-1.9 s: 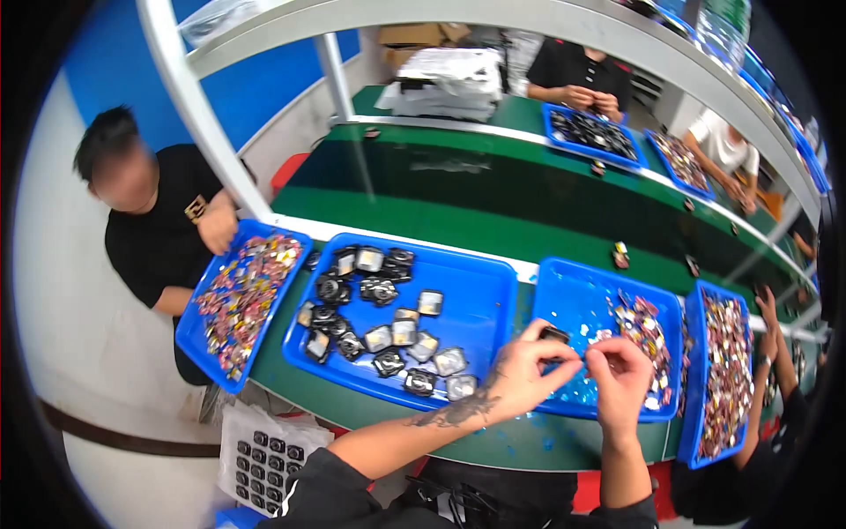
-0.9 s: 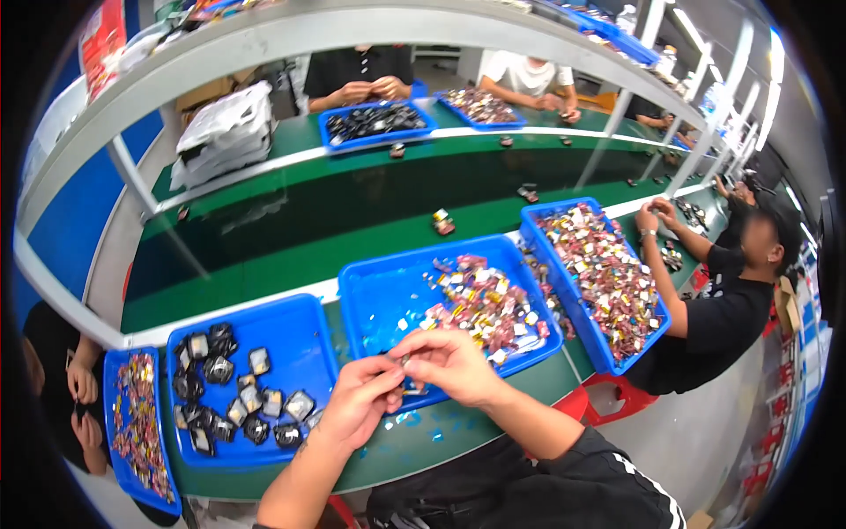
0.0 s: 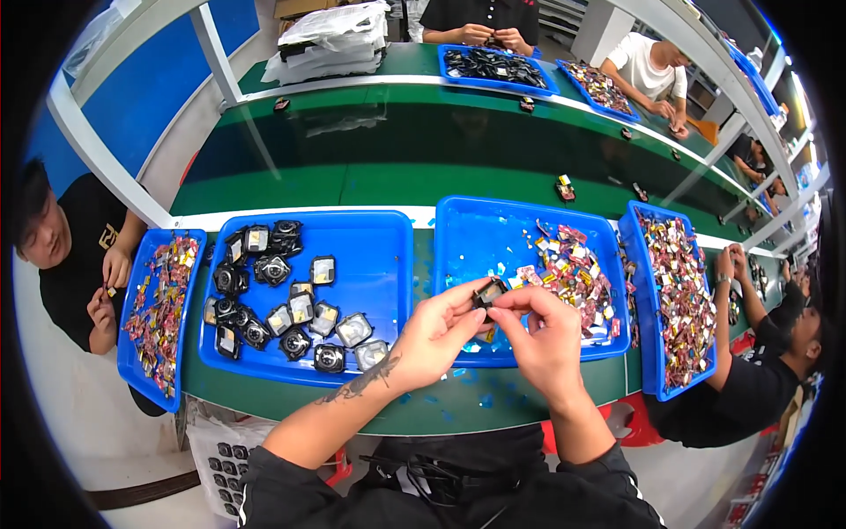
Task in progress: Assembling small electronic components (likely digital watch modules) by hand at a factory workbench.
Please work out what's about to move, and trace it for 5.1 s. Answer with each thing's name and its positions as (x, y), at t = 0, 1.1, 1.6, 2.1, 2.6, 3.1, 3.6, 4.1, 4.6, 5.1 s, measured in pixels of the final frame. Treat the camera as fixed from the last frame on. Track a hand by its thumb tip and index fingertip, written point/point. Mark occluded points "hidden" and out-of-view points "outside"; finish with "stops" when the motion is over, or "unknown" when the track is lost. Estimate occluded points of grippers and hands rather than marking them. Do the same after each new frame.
black watch case with screen: (490, 292) (532, 301) (527, 303) (508, 311) (505, 309) (496, 306) (497, 314) (492, 314) (437, 293) (495, 176)
black watch case with screen: (322, 271) (322, 271) (322, 271) (322, 271) (322, 271) (322, 271) (322, 271) (322, 271) (322, 271) (356, 270)
red circuit board with battery: (486, 325) (545, 329) (537, 326) (526, 332) (513, 334) (502, 332) (504, 329) (494, 331) (434, 318) (482, 173)
left hand: (483, 315)/(494, 278) (489, 325)/(503, 287) (483, 314)/(490, 268) (486, 331)/(509, 310) (494, 337)/(508, 322) (491, 334)/(501, 322) (490, 335)/(503, 295) (487, 328)/(492, 278) (454, 290)/(445, 230) (345, 274)/(332, 256)
right hand: (498, 311)/(500, 301) (500, 317)/(512, 317) (516, 338)/(520, 319) (518, 343)/(523, 330) (531, 333)/(533, 310) (546, 300)/(541, 281) (509, 321)/(513, 315) (513, 322)/(520, 308) (494, 274)/(498, 269) (509, 174)/(518, 173)

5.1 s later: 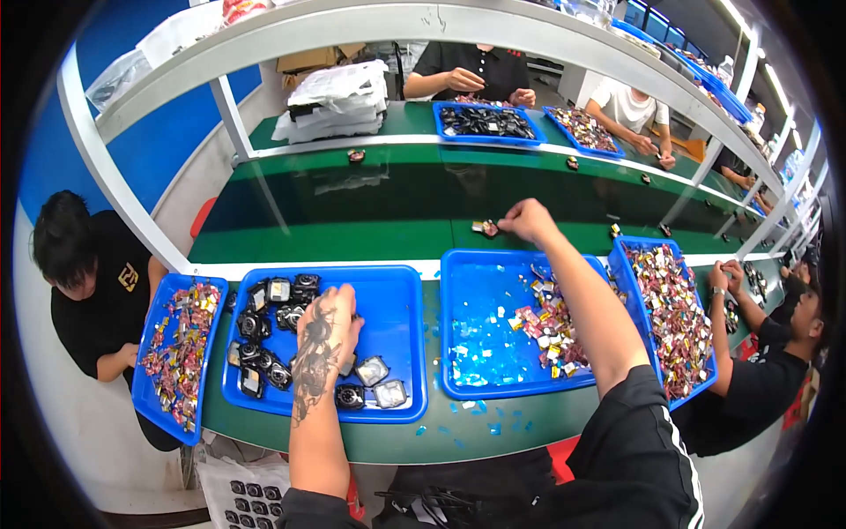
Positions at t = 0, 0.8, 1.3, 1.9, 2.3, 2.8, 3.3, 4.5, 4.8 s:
black watch case with screen: (490, 229) (507, 235) stops
black watch case with screen: (374, 316) (438, 310) (463, 323) (474, 329) (487, 338) (458, 322) (468, 332) (482, 346) (484, 360)
red circuit board with battery: (478, 227) (498, 232) stops
red circuit board with battery: hidden (538, 274) (489, 339) (484, 360) (496, 364) (488, 370) (488, 370) (505, 378) (501, 398)
left hand: (362, 321)/(350, 305) (441, 310)/(436, 284) (485, 352)/(482, 341) (491, 348)/(495, 350) (497, 356)/(507, 362) (470, 333)/(474, 300) (477, 344)/(479, 300) (500, 376)/(501, 365) (498, 393)/(503, 384)
right hand: (504, 224)/(513, 223) (541, 275)/(544, 267) (492, 335)/(496, 331) (515, 350)/(505, 334) (505, 356)/(499, 347) (523, 367)/(521, 353) (536, 309)/(535, 294) (515, 371)/(508, 359) (518, 392)/(506, 382)

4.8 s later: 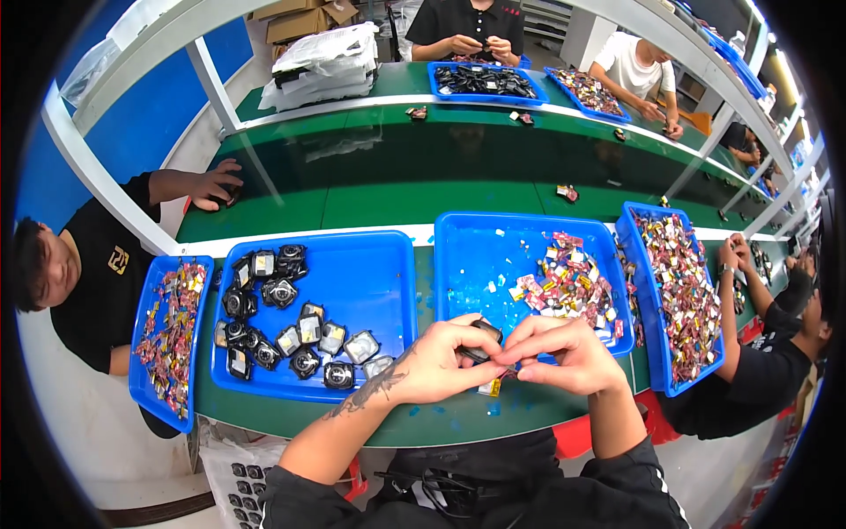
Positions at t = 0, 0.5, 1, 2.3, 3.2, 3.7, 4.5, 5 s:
black watch case with screen: (481, 336) (487, 308) (487, 308) (501, 331) (483, 315) (500, 192) (529, 194) (529, 194)
black watch case with screen: (361, 346) (361, 346) (361, 346) (361, 346) (361, 346) (378, 327) (460, 296) (465, 291)
red circuit board with battery: (500, 378) (495, 344) (494, 345) (504, 354) (497, 339) (505, 204) (532, 205) (532, 205)
red circuit board with battery: hidden hidden hidden hidden hidden hidden (559, 250) (511, 322)
left hand: (497, 372)/(503, 362) (481, 325)/(484, 277) (488, 333)/(495, 290) (489, 358)/(494, 347) (493, 328)/(479, 287) (378, 320)/(371, 303) (447, 283)/(462, 282) (508, 339)/(503, 302)
right hand: (519, 372)/(506, 361) (504, 323)/(496, 307) (500, 321)/(498, 314) (513, 342)/(516, 342) (506, 320)/(514, 288) (507, 190)/(519, 180) (559, 258)/(563, 249) (519, 312)/(527, 297)

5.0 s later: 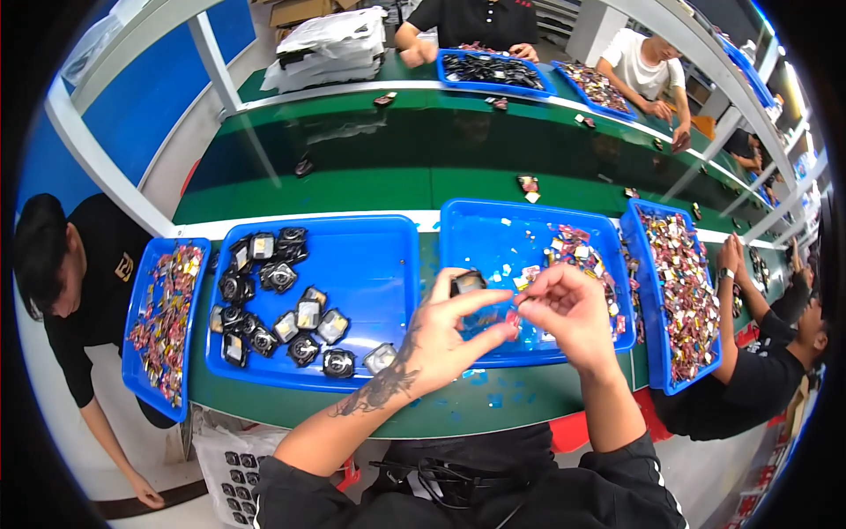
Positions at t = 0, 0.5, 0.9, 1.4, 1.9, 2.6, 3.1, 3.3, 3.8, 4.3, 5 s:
black watch case with screen: (468, 284) (469, 307) (475, 317) (473, 311) (468, 287) (492, 295) (494, 298) (498, 301) (492, 298) (496, 326) (495, 306)
red circuit board with battery: (513, 317) (514, 328) (505, 347) (496, 328) (489, 321) (489, 318) (491, 331) (492, 333) (507, 325) (502, 342) (495, 328)
left hand: (510, 334)/(506, 296) (499, 332)/(497, 322) (502, 343)/(507, 339) (488, 328)/(496, 317) (471, 306)/(473, 267) (486, 324)/(492, 281) (487, 325)/(494, 286) (485, 323)/(499, 284) (484, 326)/(509, 306) (495, 343)/(504, 335) (492, 325)/(496, 260)
right hand: (522, 307)/(530, 292) (514, 315)/(510, 312) (512, 315)/(504, 331) (501, 313)/(500, 306) (505, 310)/(507, 304) (502, 309)/(502, 303) (502, 314)/(507, 311) (505, 314)/(521, 311) (516, 328)/(519, 314) (521, 329)/(525, 317) (507, 315)/(520, 272)

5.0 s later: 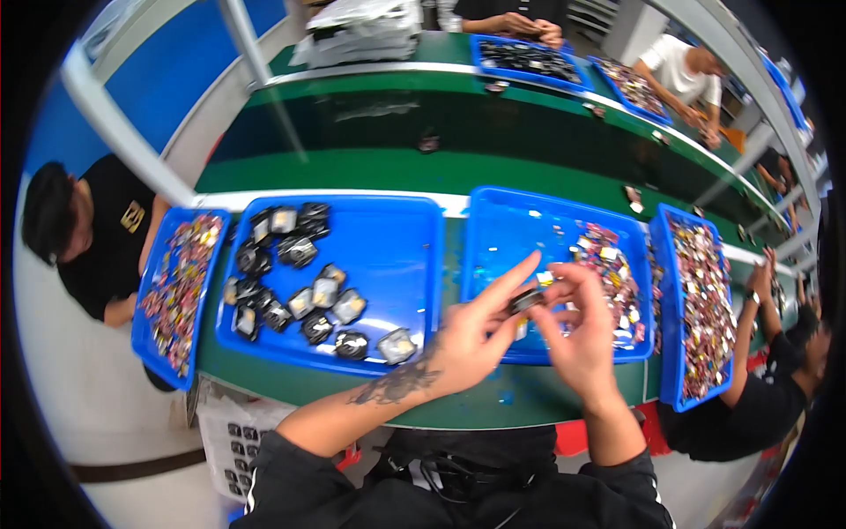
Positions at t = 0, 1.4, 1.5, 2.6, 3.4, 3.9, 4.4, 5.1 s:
black watch case with screen: (525, 300) (603, 188) stops
black watch case with screen: (349, 307) (512, 318) (516, 322) (480, 286) (488, 302) (489, 305) (487, 315) (469, 271)
red circuit board with battery: (522, 323) (594, 188) stops
red circuit board with battery: hidden hidden hidden (523, 307) (514, 326) (526, 315) (520, 322) (511, 340)
left hand: (519, 319)/(531, 253) (505, 316)/(511, 303) (509, 320)/(512, 310) (514, 311)/(516, 303) (520, 318)/(520, 312) (520, 321)/(521, 312) (520, 320)/(522, 319) (483, 277)/(476, 244)
right hand: (535, 311)/(553, 268) (527, 303)/(527, 292) (534, 297)/(533, 287) (533, 308)/(532, 282) (546, 305)/(549, 302) (535, 307)/(542, 305) (539, 314)/(535, 293) (531, 333)/(523, 324)

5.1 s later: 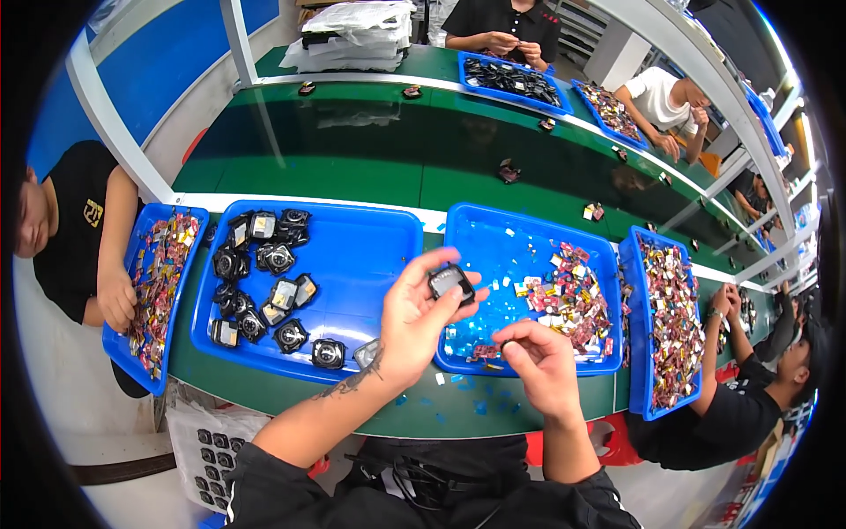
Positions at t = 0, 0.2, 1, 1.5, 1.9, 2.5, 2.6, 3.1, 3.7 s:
black watch case with screen: (449, 284) (454, 284) (493, 311) (490, 310) (496, 310) (497, 309) (491, 301) (493, 318) (502, 320)
red circuit board with battery: (486, 352) (490, 349) (489, 340) (485, 342) (485, 345) (495, 341) (491, 335) (502, 348) (496, 328)
left hand: (462, 290)/(455, 258) (457, 293)/(462, 275) (484, 318)/(486, 297) (482, 326)/(484, 303) (481, 329)/(489, 303) (479, 321)/(484, 298) (476, 316)/(479, 291) (487, 343)/(505, 326) (492, 343)/(501, 324)
right hand: (506, 345)/(499, 336) (486, 359)/(483, 351) (506, 322)/(508, 309) (502, 323)/(509, 320) (499, 326)/(504, 323) (511, 320)/(529, 314) (506, 336)/(523, 317) (516, 345)/(518, 340) (507, 341)/(527, 318)

